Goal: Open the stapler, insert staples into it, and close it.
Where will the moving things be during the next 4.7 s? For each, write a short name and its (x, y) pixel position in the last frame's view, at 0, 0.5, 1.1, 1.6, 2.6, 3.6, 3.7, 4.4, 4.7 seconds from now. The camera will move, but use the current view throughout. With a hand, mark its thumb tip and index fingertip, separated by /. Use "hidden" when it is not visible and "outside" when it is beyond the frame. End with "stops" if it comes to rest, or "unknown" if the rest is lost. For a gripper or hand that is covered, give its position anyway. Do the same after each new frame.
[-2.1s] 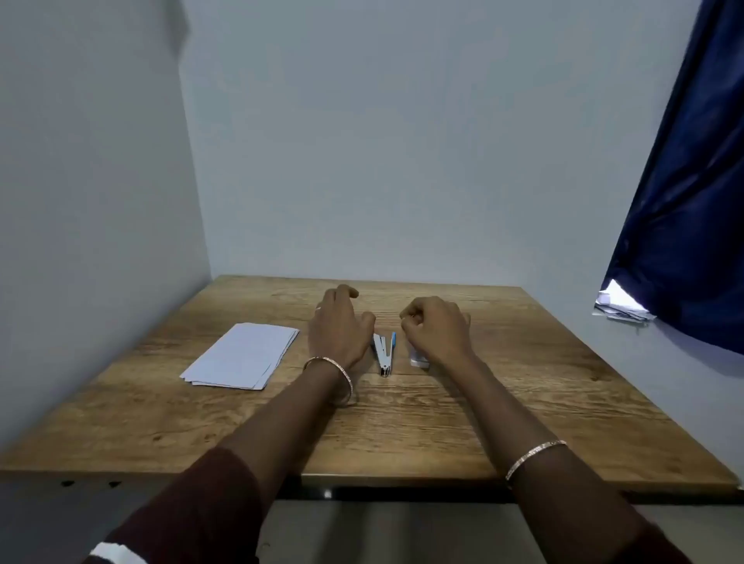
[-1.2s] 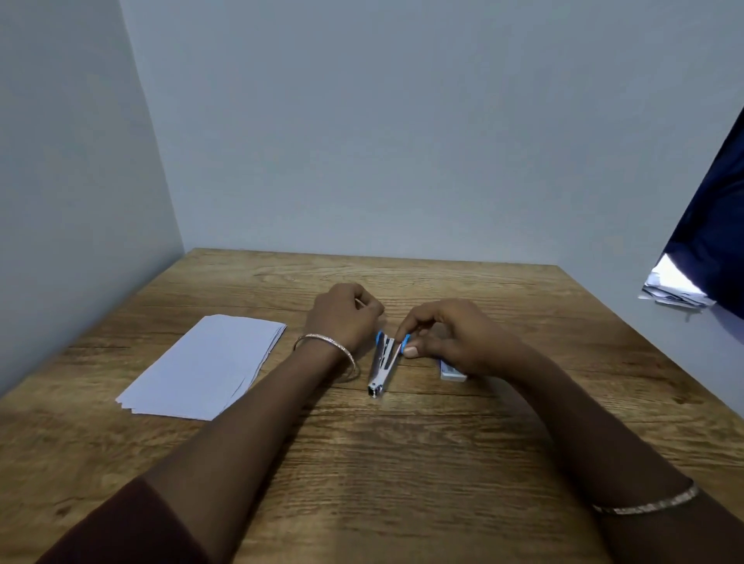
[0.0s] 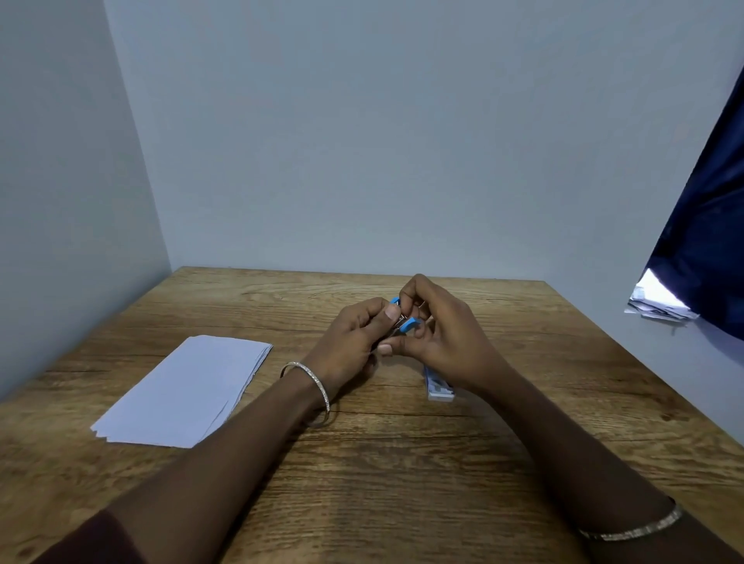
silver stapler with blue tips: (398, 324) (403, 324) (365, 330) (374, 299) (380, 345) (375, 360) (375, 359) (381, 347) (384, 344)
left hand: (394, 307)/(399, 333) (395, 299)/(406, 325) (337, 267)/(359, 282) (316, 249)/(365, 269) (390, 289)/(404, 326) (377, 310)/(422, 315) (372, 308)/(413, 317) (383, 291)/(411, 304) (387, 287)/(412, 302)
right hand: (378, 348)/(404, 316) (386, 347)/(411, 318) (378, 322)/(397, 310) (409, 325)/(411, 312) (397, 298)/(417, 276) (380, 321)/(392, 316) (380, 323)/(392, 319) (380, 327)/(395, 308) (383, 325)/(404, 302)

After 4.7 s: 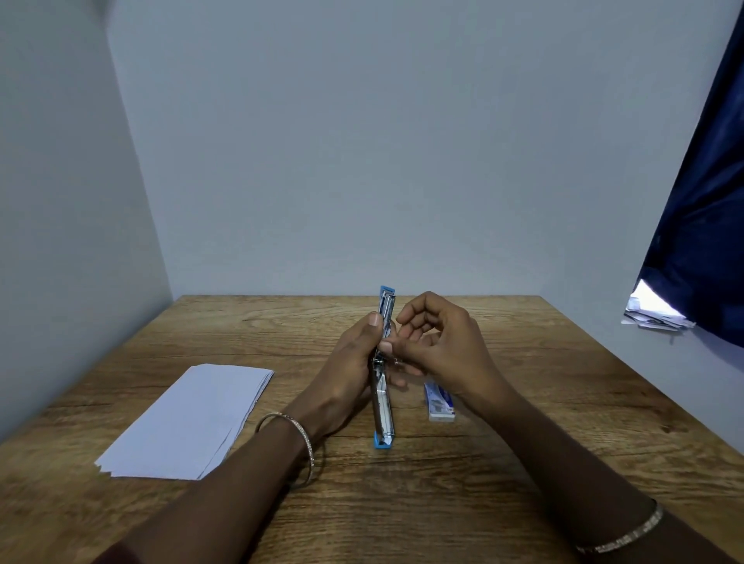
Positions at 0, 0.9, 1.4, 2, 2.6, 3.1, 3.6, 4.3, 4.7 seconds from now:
silver stapler with blue tips: (381, 367) (381, 381) (377, 376) (366, 370) (362, 376) (363, 378) (363, 385) (359, 380) (358, 377)
small blue and white staple box: (439, 402) (439, 402) (439, 402) (439, 402) (439, 402) (438, 401) (403, 341) (385, 329) (389, 318)
short piece of staples: hidden hidden (383, 347) (420, 357) (454, 366) stops
left hand: (382, 310)/(408, 324) (389, 324)/(417, 338) (380, 322)/(407, 339) (362, 319)/(382, 336) (367, 313)/(381, 335) (391, 346)/(385, 340) (397, 334)/(397, 332) (380, 324)/(370, 329) (379, 321)/(380, 313)
right hand: (380, 348)/(400, 324) (389, 349)/(394, 339) (386, 354)/(393, 348) (478, 366)/(473, 372) (483, 375)/(474, 377) (433, 426)/(425, 383) (400, 361)/(398, 315) (412, 340)/(411, 337) (422, 340)/(419, 319)

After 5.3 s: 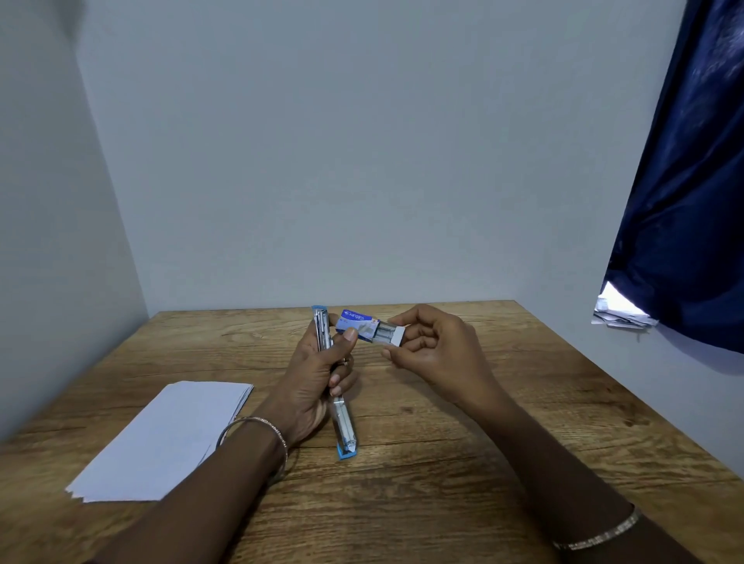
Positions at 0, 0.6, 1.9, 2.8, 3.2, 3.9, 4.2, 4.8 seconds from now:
silver stapler with blue tips: (335, 393) (337, 400) (341, 404) (342, 404) (345, 411) (340, 394) (354, 389) (374, 392)
small blue and white staple box: (364, 327) (361, 336) (364, 343) (376, 346) (395, 351) (401, 391) stops
strip of metal staples: hidden hidden (410, 324) hidden hidden hidden hidden (371, 340)
left hand: (358, 332)/(351, 327) (359, 334)/(349, 337) (363, 339)/(351, 346) (377, 345)/(372, 325) (380, 343)/(382, 342) (346, 335)/(369, 332) (350, 327)/(371, 324) (367, 336)/(378, 330)
right hand: (386, 353)/(392, 330) (394, 335)/(393, 328) (415, 326)/(418, 319) (381, 366)/(383, 314) (385, 376)/(392, 334) (394, 358)/(397, 351) (396, 332)/(398, 322) (381, 347)/(376, 330)

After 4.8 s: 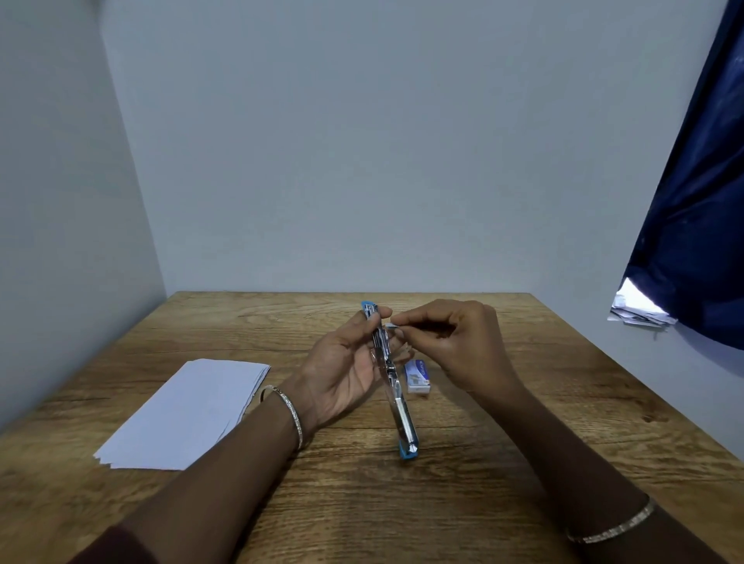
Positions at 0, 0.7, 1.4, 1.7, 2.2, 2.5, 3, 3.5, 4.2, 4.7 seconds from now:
silver stapler with blue tips: (391, 377) (393, 383) (390, 382) (391, 382) (400, 394) (396, 393) (397, 397) (396, 392) (396, 380) (392, 379)
strip of metal staples: (389, 326) (390, 337) (388, 343) (386, 343) hidden hidden hidden hidden hidden hidden
left hand: (385, 321)/(396, 316) (392, 325)/(403, 321) (389, 323)/(401, 318) (390, 325)/(401, 320) (409, 340)/(418, 342) (399, 338)/(421, 335) (405, 346)/(431, 345) (399, 346)/(426, 347) (383, 332)/(411, 329) (380, 332)/(404, 322)
right hand: (399, 332)/(395, 316) (400, 341)/(395, 332) (394, 348)/(392, 337) (393, 348)/(391, 336) (401, 368)/(404, 353) (402, 350)/(408, 345) (401, 338)/(408, 343) (413, 335)/(407, 344) (396, 337)/(390, 328) (398, 337)/(385, 321)

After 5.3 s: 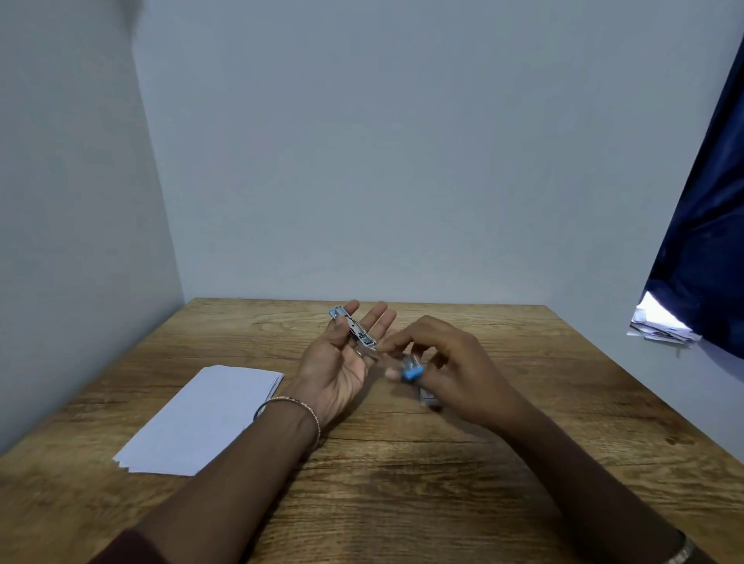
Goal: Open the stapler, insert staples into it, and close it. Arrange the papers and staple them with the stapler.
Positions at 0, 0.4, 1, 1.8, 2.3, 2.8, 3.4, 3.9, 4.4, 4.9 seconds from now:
silver stapler with blue tips: (374, 349) (395, 327) (405, 327) (430, 352) (371, 397) (363, 409) (372, 423) stops
small bunch of white paper sheets: (200, 419) (200, 419) (200, 419) (200, 419) (200, 419) (200, 419) (223, 408) (223, 401) (224, 384) (279, 392)
left hand: (349, 319)/(366, 306) (396, 325)/(412, 304) (421, 330)/(424, 313) (363, 326)/(367, 317) (254, 401)/(269, 402) (265, 425)/(277, 423) (166, 428)/(145, 406) (195, 438)/(152, 400) (196, 436)/(149, 397) (187, 466)/(159, 400)
right hand: (392, 371)/(383, 347) (399, 343)/(402, 323) (407, 345)/(393, 328) (423, 331)/(405, 335) (365, 401)/(351, 374) (355, 421)/(358, 382) (242, 406)/(252, 370) (229, 403)/(244, 375) (223, 389)/(260, 350) (321, 416)/(297, 414)

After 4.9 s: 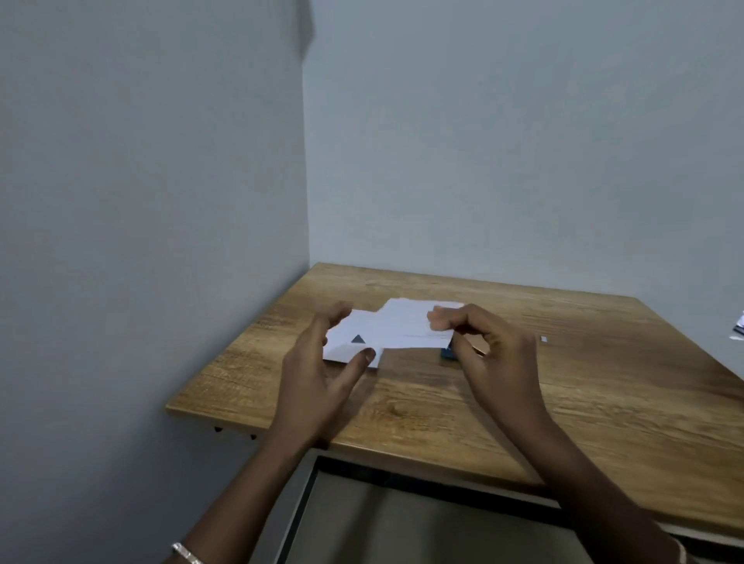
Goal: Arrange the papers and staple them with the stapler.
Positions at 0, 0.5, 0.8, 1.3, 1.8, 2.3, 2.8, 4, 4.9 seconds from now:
small bunch of white paper sheets: (409, 323) (457, 401) (453, 386) (463, 388) (475, 366) (478, 319) (474, 293) (471, 303) (471, 307)
left hand: (368, 348)/(352, 307) (435, 407)/(420, 425) (442, 383)/(423, 368) (447, 385)/(436, 366) (441, 330)/(429, 367) (453, 327)/(455, 325) (456, 298)/(460, 287) (461, 292)/(461, 292) (481, 322)/(469, 309)
right hand: (450, 333)/(439, 326) (486, 423)/(469, 402) (486, 395)/(493, 391) (483, 385)/(493, 366) (506, 355)/(504, 347) (518, 316)/(517, 312) (499, 288)/(500, 292) (492, 296)/(499, 296) (494, 294)/(499, 296)

